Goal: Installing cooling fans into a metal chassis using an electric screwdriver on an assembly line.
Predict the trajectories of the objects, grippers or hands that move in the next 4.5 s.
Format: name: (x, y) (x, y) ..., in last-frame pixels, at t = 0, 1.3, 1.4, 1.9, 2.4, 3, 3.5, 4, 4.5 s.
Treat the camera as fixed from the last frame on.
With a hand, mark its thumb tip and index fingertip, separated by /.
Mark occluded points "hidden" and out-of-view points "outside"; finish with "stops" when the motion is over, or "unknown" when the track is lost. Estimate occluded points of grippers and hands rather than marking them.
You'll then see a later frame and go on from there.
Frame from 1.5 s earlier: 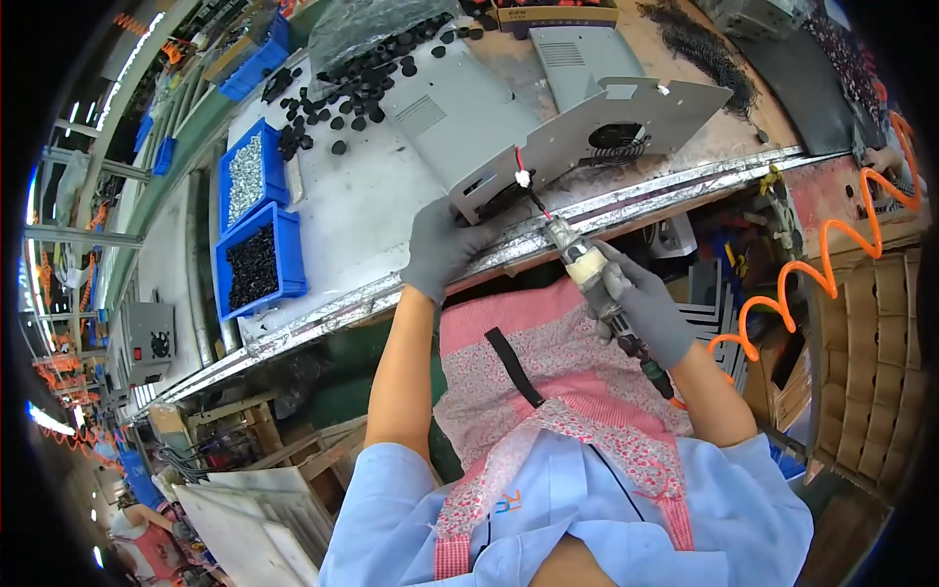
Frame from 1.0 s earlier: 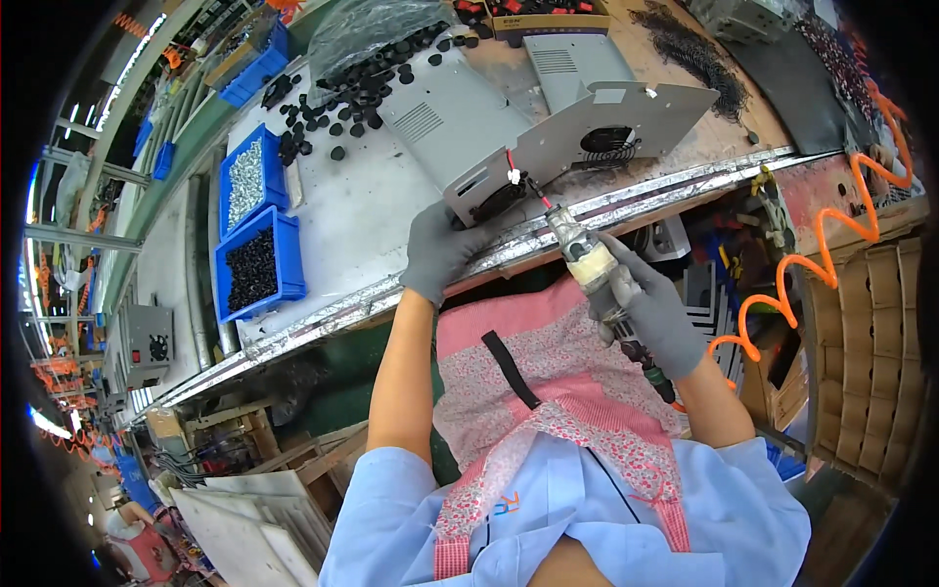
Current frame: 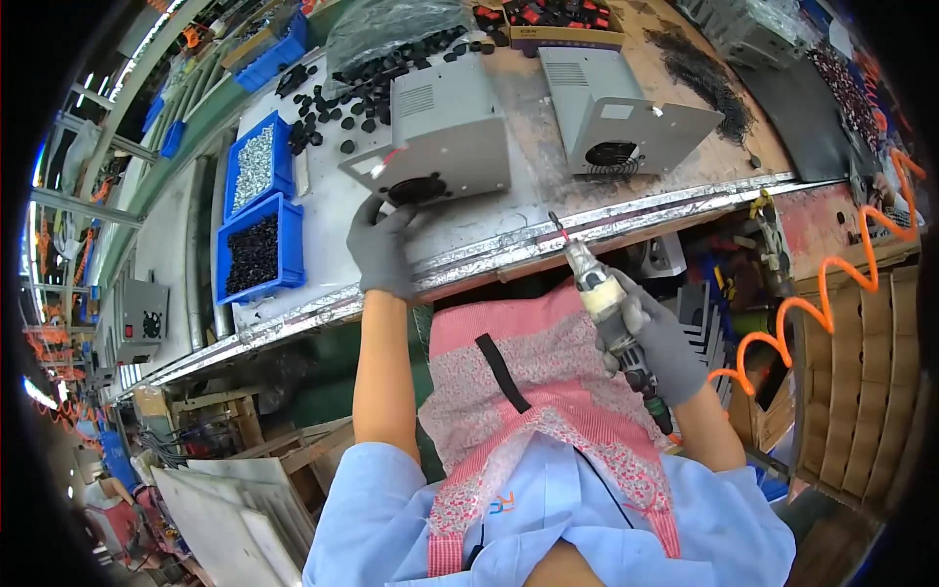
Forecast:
pneumatic screwdriver: (609, 311) (585, 328) (587, 329) (649, 284) (663, 266) (677, 267) (681, 282) (673, 302) (665, 295)
left hand: (409, 206)/(399, 190) (495, 208)/(526, 229) (503, 211)/(528, 229) (528, 198)/(547, 206) (540, 161)/(549, 165) (562, 86)/(566, 87) (619, 239)/(612, 185) (606, 205)/(601, 194) (604, 197)/(597, 188)
right hand: (624, 300)/(603, 277) (594, 339)/(582, 292) (597, 334)/(582, 293) (660, 280)/(653, 249) (674, 258)/(671, 234) (689, 259)/(685, 234) (691, 279)/(690, 246) (680, 306)/(680, 267) (670, 297)/(669, 260)

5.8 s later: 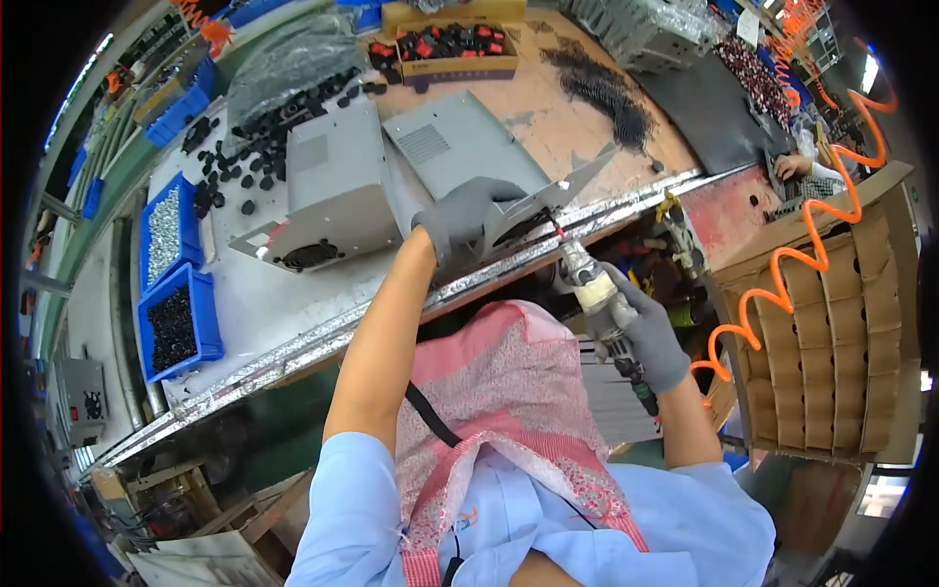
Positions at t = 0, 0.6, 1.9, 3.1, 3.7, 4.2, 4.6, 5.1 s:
pneumatic screwdriver: (603, 308) (611, 302) (599, 297) (539, 350) (533, 354) (540, 342) (534, 276) (523, 282)
gray metal chassis with fan: (487, 169) (491, 172) (506, 174) (501, 184) (501, 184) (501, 184) (493, 170) (494, 172)
left hand: (521, 206)/(523, 202) (535, 208)/(537, 212) (501, 189)/(507, 178) (444, 264)/(459, 256) (437, 252)/(460, 270) (445, 252)/(461, 243) (484, 258)/(491, 225) (478, 265)/(476, 242)
right hand: (613, 298)/(601, 268) (621, 310)/(619, 276) (619, 281)/(592, 261) (549, 362)/(534, 309) (540, 363)/(525, 315) (542, 367)/(547, 299) (542, 293)/(536, 251) (528, 314)/(517, 252)

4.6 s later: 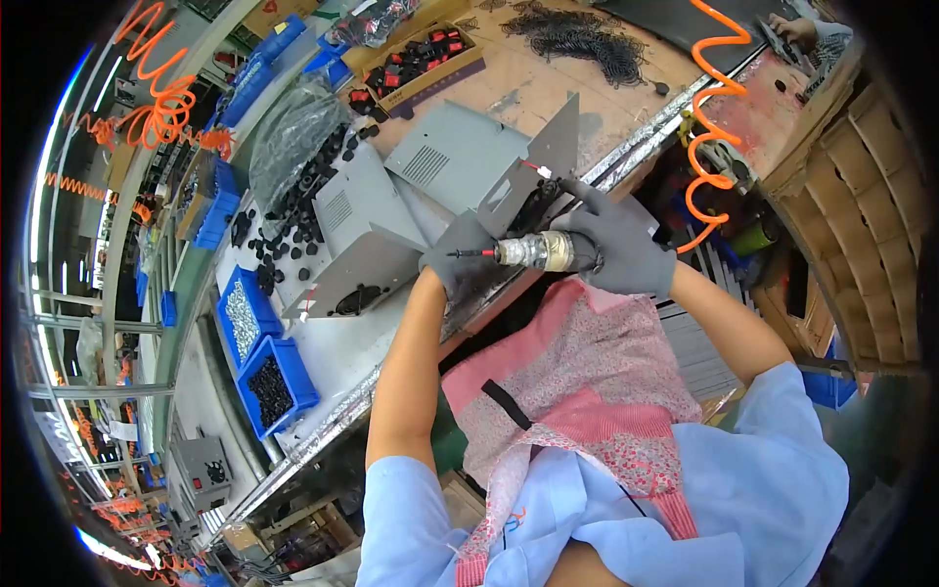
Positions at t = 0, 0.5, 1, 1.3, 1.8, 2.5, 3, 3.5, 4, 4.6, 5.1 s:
pneumatic screwdriver: (565, 252) (556, 262) (597, 310) (612, 301) (608, 316) (593, 332) (593, 333) (593, 331) (585, 341) (574, 346) (570, 346)
left hand: (516, 250)/(514, 216) (517, 257)/(509, 236) (528, 244)/(514, 224) (527, 247)/(512, 221) (538, 247)/(509, 222) (449, 267)/(478, 253) (455, 274)/(477, 255) (463, 280)/(484, 263) (448, 271)/(477, 279) (440, 274)/(475, 281) (451, 275)/(483, 274)
right hand: (580, 265)/(556, 228) (572, 291)/(540, 235) (597, 338)/(585, 286) (608, 317)/(600, 283) (624, 273)/(595, 323) (593, 337)/(585, 326) (589, 340)/(585, 321) (587, 341)/(584, 322) (580, 354)/(576, 331) (570, 352)/(567, 347) (574, 344)/(565, 352)

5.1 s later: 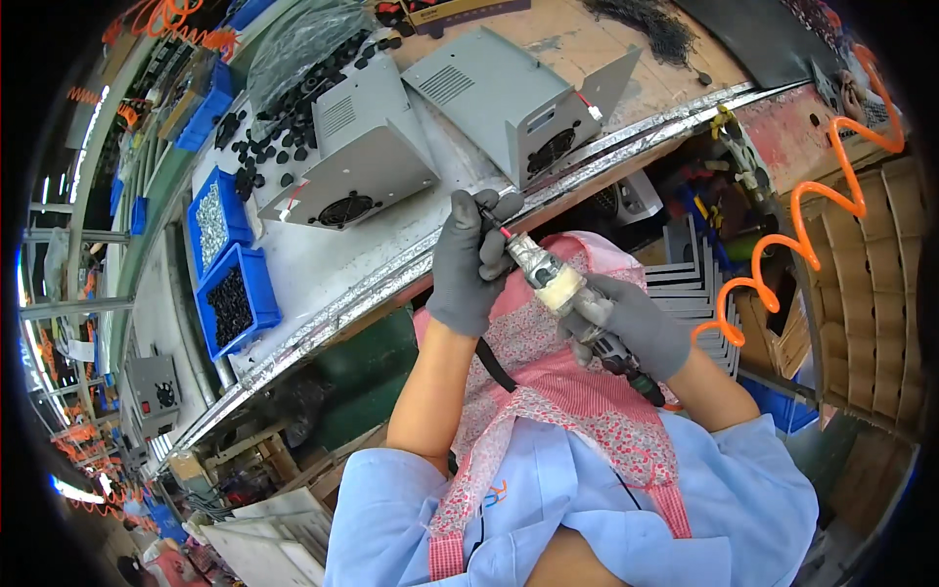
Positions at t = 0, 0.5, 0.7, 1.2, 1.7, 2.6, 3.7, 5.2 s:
pneumatic screwdriver: (571, 299) (610, 276) (603, 267) (604, 264) (589, 290) (586, 295) (643, 224) (646, 228)
left hand: (454, 198)/(489, 204) (481, 173)/(501, 169) (498, 165)/(515, 179) (487, 176)/(505, 169) (470, 195)/(489, 185) (479, 189)/(506, 208) (546, 179)/(531, 154) (549, 175)/(534, 153)
right hand: (578, 297)/(562, 304) (605, 277)/(596, 270) (599, 270)/(590, 259) (599, 263)/(587, 253) (585, 290)/(577, 275) (582, 300)/(571, 288) (634, 224)/(622, 230) (671, 197)/(644, 224)

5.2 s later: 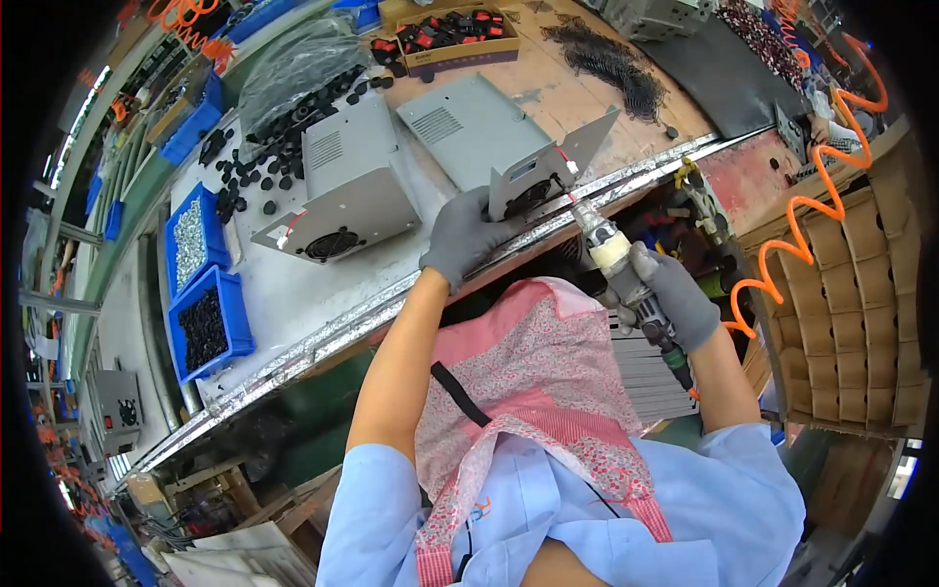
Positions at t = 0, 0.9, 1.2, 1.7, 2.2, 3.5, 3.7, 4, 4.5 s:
pneumatic screwdriver: (622, 271) (723, 221) (718, 201) (749, 169) hidden (705, 171) stops
gray metal chassis with fan: (505, 150) (494, 153) (494, 153) (497, 154) (460, 179) stops
left hand: (523, 223)/(510, 202) (205, 316)/(185, 296) (264, 338)/(241, 321) (527, 222)/(501, 186) (454, 260)/(432, 229) (471, 256)/(435, 228) stops
right hand: (637, 244)/(611, 269) (727, 238)/(738, 238) (730, 213)/(738, 209) (698, 160)/(695, 162) (533, 74)/(533, 61) (434, 44)/(411, 30) (432, 48)/(407, 41) (422, 52)/(417, 48) (417, 36)/(426, 22)

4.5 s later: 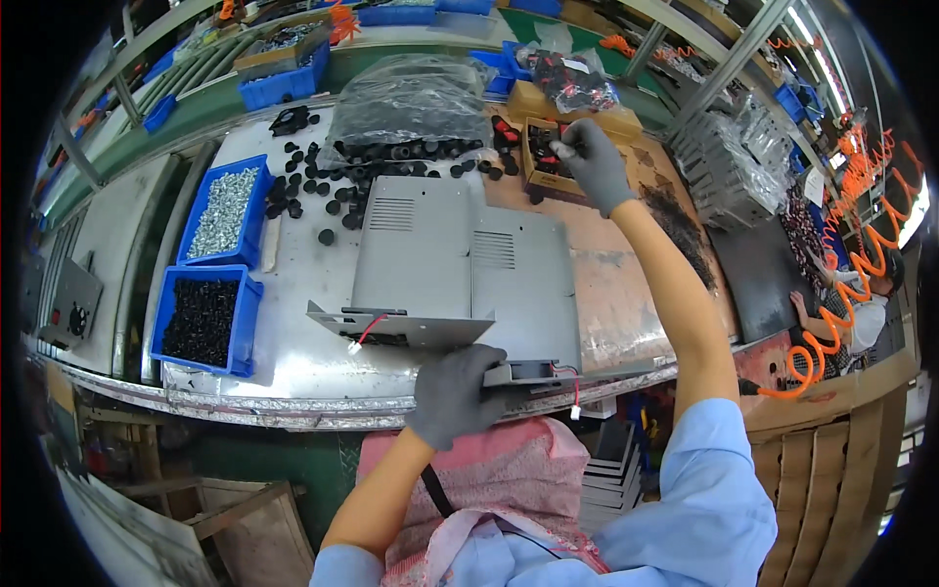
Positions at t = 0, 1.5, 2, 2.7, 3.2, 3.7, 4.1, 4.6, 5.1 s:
gray metal chassis with fan: (525, 308) (531, 291) (535, 316) (537, 342) stops
red and black rocker switch: hidden (539, 340) (535, 375) (543, 388) (543, 388) (543, 388) (543, 388) (543, 388) hidden
red and black rocker switch: hidden hidden hidden (354, 416) (331, 329) (342, 307) (338, 325) stops
left hand: (516, 397)/(500, 356) (550, 369)/(540, 313) (496, 419)/(501, 391) (331, 375)/(360, 361) (357, 325)/(356, 273) (367, 291)/(359, 247) (291, 349)/(281, 319) (156, 358)/(140, 351) (110, 343)/(107, 348)
right hand: (557, 151)/(571, 142) (562, 371)/(580, 350) (499, 452)/(543, 396) (390, 405)/(361, 383) (362, 348)/(351, 307) (376, 305)/(378, 272) (389, 309)/(385, 280) (354, 422)/(337, 402) (363, 425)/(354, 404)

